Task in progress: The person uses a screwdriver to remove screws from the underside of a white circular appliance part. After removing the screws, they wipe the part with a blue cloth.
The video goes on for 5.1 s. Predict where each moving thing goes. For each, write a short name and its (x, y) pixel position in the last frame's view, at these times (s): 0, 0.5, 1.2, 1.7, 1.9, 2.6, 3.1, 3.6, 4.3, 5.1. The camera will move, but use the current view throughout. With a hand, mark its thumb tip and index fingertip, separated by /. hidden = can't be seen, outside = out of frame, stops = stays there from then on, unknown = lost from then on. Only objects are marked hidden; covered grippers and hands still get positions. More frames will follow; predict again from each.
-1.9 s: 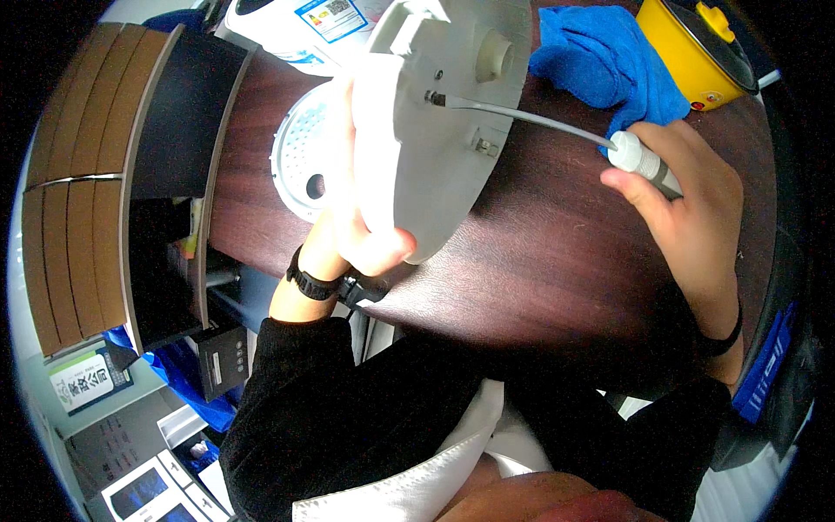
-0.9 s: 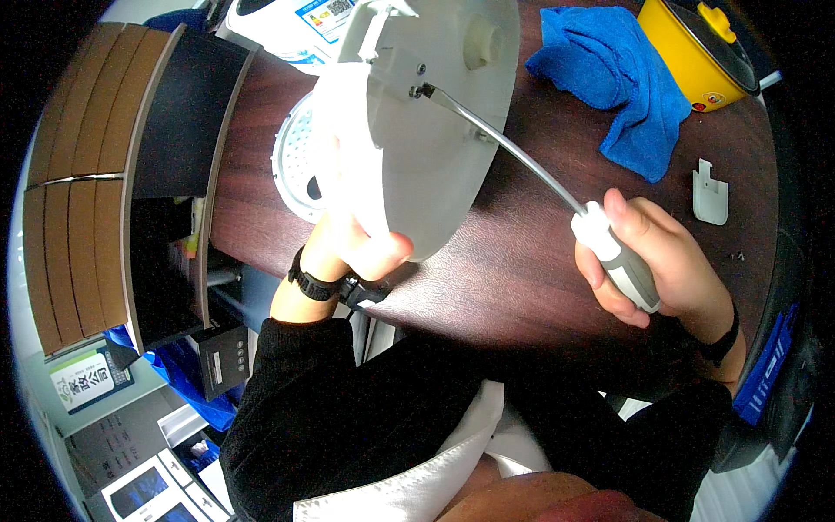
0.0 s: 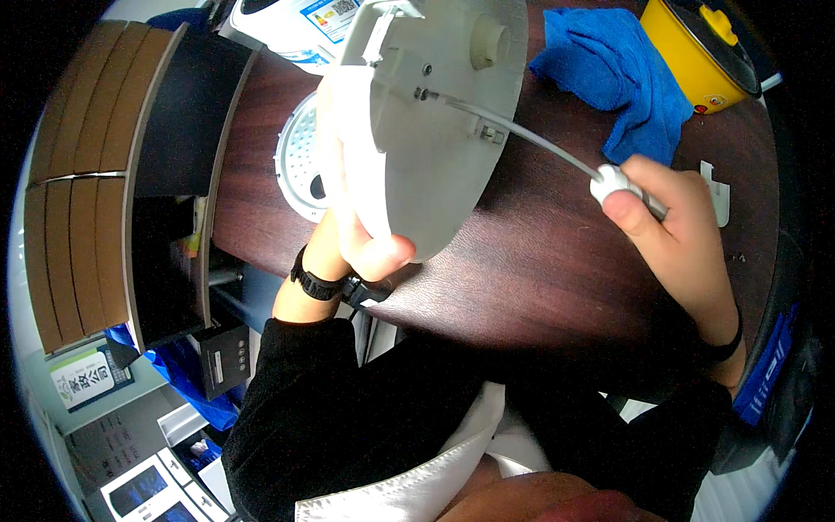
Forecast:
white round appliance lid: (433, 120) (428, 119) (435, 124) (445, 126) (444, 126) (447, 124) (448, 124) (447, 122) (451, 121) (442, 125)
screwdriver with grey and white handle: (608, 183) (592, 224) (610, 223) (618, 220) (620, 218) (620, 217) (619, 218) (615, 218) (620, 170) (602, 206)
small metal screw: (423, 94) (415, 91) (426, 104) (433, 112) (433, 113) (435, 111) (436, 109) (438, 106) (432, 92) (433, 95)
small metal screw: (427, 69) (423, 68) (436, 80) (443, 86) (443, 87) (446, 86) (446, 85) (445, 82) (445, 70) (434, 69)
left hand: (388, 359)/(371, 228) (398, 340)/(375, 188) (393, 338)/(358, 164) (431, 227)/(392, 59) (432, 236)/(389, 59) (430, 267)/(381, 49) (431, 275)/(380, 59) (429, 273)/(380, 60) (408, 332)/(330, 106) (399, 307)/(358, 104)
right hand: (598, 196)/(621, 201) (608, 184)/(607, 288) (623, 178)/(626, 279) (630, 174)/(637, 271) (631, 175)/(636, 269) (632, 175)/(636, 265) (632, 177)/(635, 267) (629, 179)/(634, 271) (612, 191)/(642, 171) unknown

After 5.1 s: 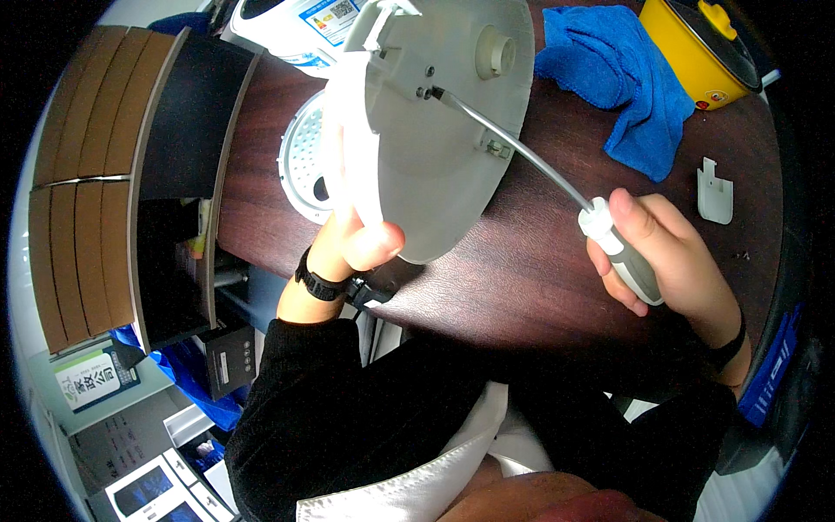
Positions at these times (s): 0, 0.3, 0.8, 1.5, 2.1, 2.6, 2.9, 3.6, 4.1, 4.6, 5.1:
white round appliance lid: (438, 125) (445, 125) (438, 121) (441, 110) (447, 115) (448, 119) (422, 111) (396, 114) (395, 116) (473, 174) (485, 148)
screwdriver with grey and white handle: (605, 205) (596, 220) (656, 153) (617, 176) hidden hidden hidden (600, 188) (600, 188) (625, 204) (665, 227)
small metal screw: (431, 96) (431, 98) (426, 90) (429, 75) (432, 83) (431, 87) (490, 95) (733, 268) (736, 268) hidden hidden
small metal screw: (429, 70) (436, 77) (429, 68) (428, 59) hidden hidden hidden (350, 70) (346, 70) (383, 88) (441, 124)
left hand: (398, 306)/(356, 106) (405, 297)/(375, 111) (402, 270)/(386, 112) (377, 243)/(375, 126) (391, 235)/(400, 140) (394, 225)/(410, 155) (406, 220)/(429, 159) (267, 172)/(288, 149) (272, 151)/(289, 123) (368, 128)/(379, 116) (394, 149)/(410, 101)

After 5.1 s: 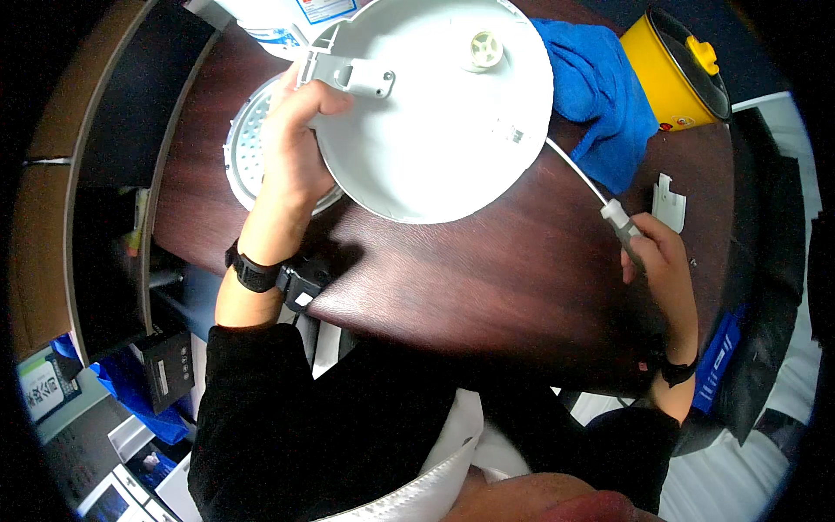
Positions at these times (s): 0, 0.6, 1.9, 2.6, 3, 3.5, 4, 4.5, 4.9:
white round appliance lid: (433, 104) (439, 87) (483, 53) (515, 60) (497, 58) (499, 61) (512, 62) (516, 72) (506, 70)
screwdriver with grey and white handle: (613, 213) (555, 195) (536, 190) (527, 184) (536, 171) (588, 143) (551, 178) (625, 148) (586, 176)
small metal screw: (389, 76) (393, 71) (466, 27) (511, 22) (498, 17) (495, 23) (507, 21) (507, 36) (506, 30)
left hand: (333, 98)/(358, 52) (345, 120)/(354, 26) (457, 58)/outside (484, 55)/outside (448, 40)/outside (441, 47)/outside (468, 53)/outside (476, 78)/outside (469, 66)/outside
right hand: (633, 235)/(622, 235) (573, 228)/(552, 238) (588, 189)/(548, 245) (587, 184)/(547, 229) (581, 171)/(552, 211) (613, 164)/(619, 159) (603, 174)/(573, 223) (641, 172)/(664, 152) (632, 179)/(613, 218)

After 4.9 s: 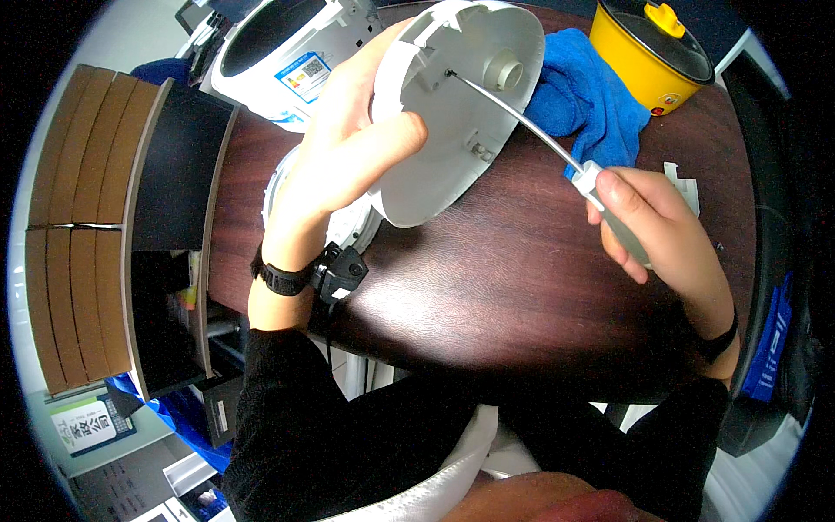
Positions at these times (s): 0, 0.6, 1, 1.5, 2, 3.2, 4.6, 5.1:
screwdriver with grey and white handle: (587, 179) (595, 141) (571, 176) (585, 148) (601, 159) (569, 187) stops
left hand: (414, 124)/(407, 37) (394, 119)/(400, 39) (388, 117)/(397, 46) (393, 118)/(402, 45) (402, 114)/(423, 49) (399, 115)/(409, 44) (395, 108)/(409, 54) (395, 111)/(407, 56)
right hand: (602, 173)/(601, 215) (591, 153)/(618, 155) (587, 161)/(582, 221) (583, 160)/(597, 163) (616, 152)/(610, 205) (583, 176)/(580, 227) (588, 170)/(573, 237) (587, 174)/(577, 245)

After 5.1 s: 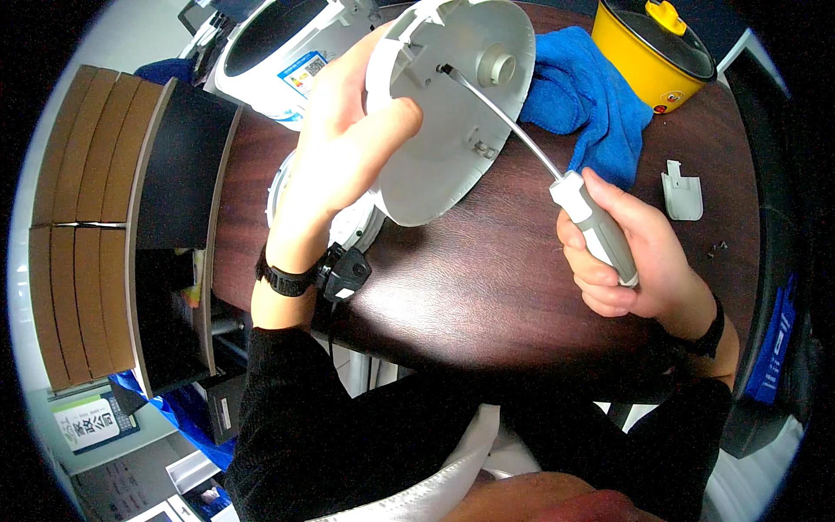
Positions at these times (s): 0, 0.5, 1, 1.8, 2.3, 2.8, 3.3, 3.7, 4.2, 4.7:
white round appliance lid: (449, 110) (445, 92) (450, 105) (449, 96) (448, 96) (429, 93) (419, 106) (429, 111) stops
screwdriver with grey and white handle: (568, 189) (583, 211) (613, 158) (598, 203) (594, 177) (618, 155) (578, 200) stops
small metal screw: (441, 68) (438, 62) (434, 71) (432, 60) (435, 64) (415, 56) (404, 63) (421, 69) (430, 71) (432, 71)
left hand: (396, 110)/(408, 55) (408, 146)/(376, 54) (394, 139)/(393, 35) (402, 121)/(386, 38) (410, 137)/(382, 46) (384, 109)/(388, 28) (374, 94)/(397, 52) (400, 98)/(419, 38) (404, 100)/(419, 37) unknown
right hand: (588, 172)/(578, 242) (605, 181)/(595, 278) (612, 179)/(632, 170) (619, 173)/(612, 266) (605, 175)/(608, 209) (617, 175)/(636, 184) (593, 206)/(602, 188) (487, 117)/(504, 110) (442, 74)/(443, 58) (453, 82)/(444, 62)

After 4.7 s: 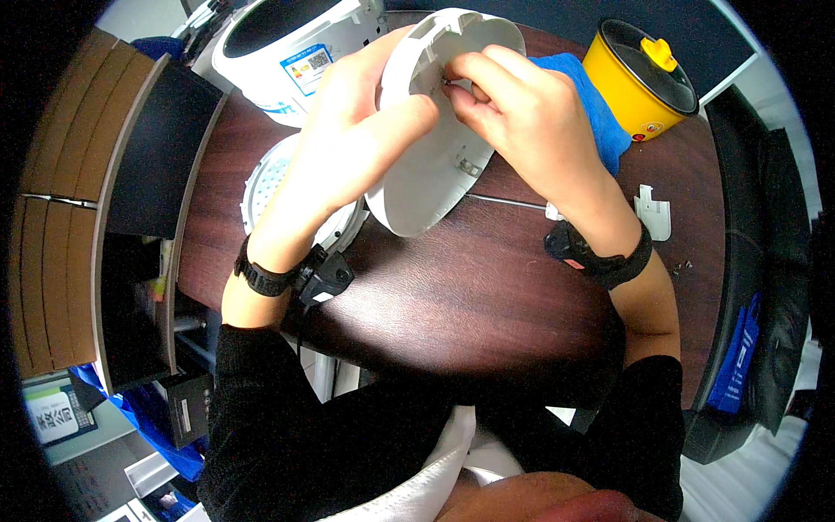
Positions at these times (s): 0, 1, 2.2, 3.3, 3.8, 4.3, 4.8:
white round appliance lid: (442, 121) (441, 123) (434, 129) (427, 101) (439, 181) (417, 153) (416, 218)
small metal screw: (445, 81) (450, 83) (696, 259) hidden hidden hidden hidden
right hand: (462, 94)/(459, 75) (465, 95)/(464, 75) (696, 260)/(698, 265) (681, 262)/(679, 267) (562, 187)/(540, 194) (528, 174)/(506, 188) (501, 148)/(471, 161)

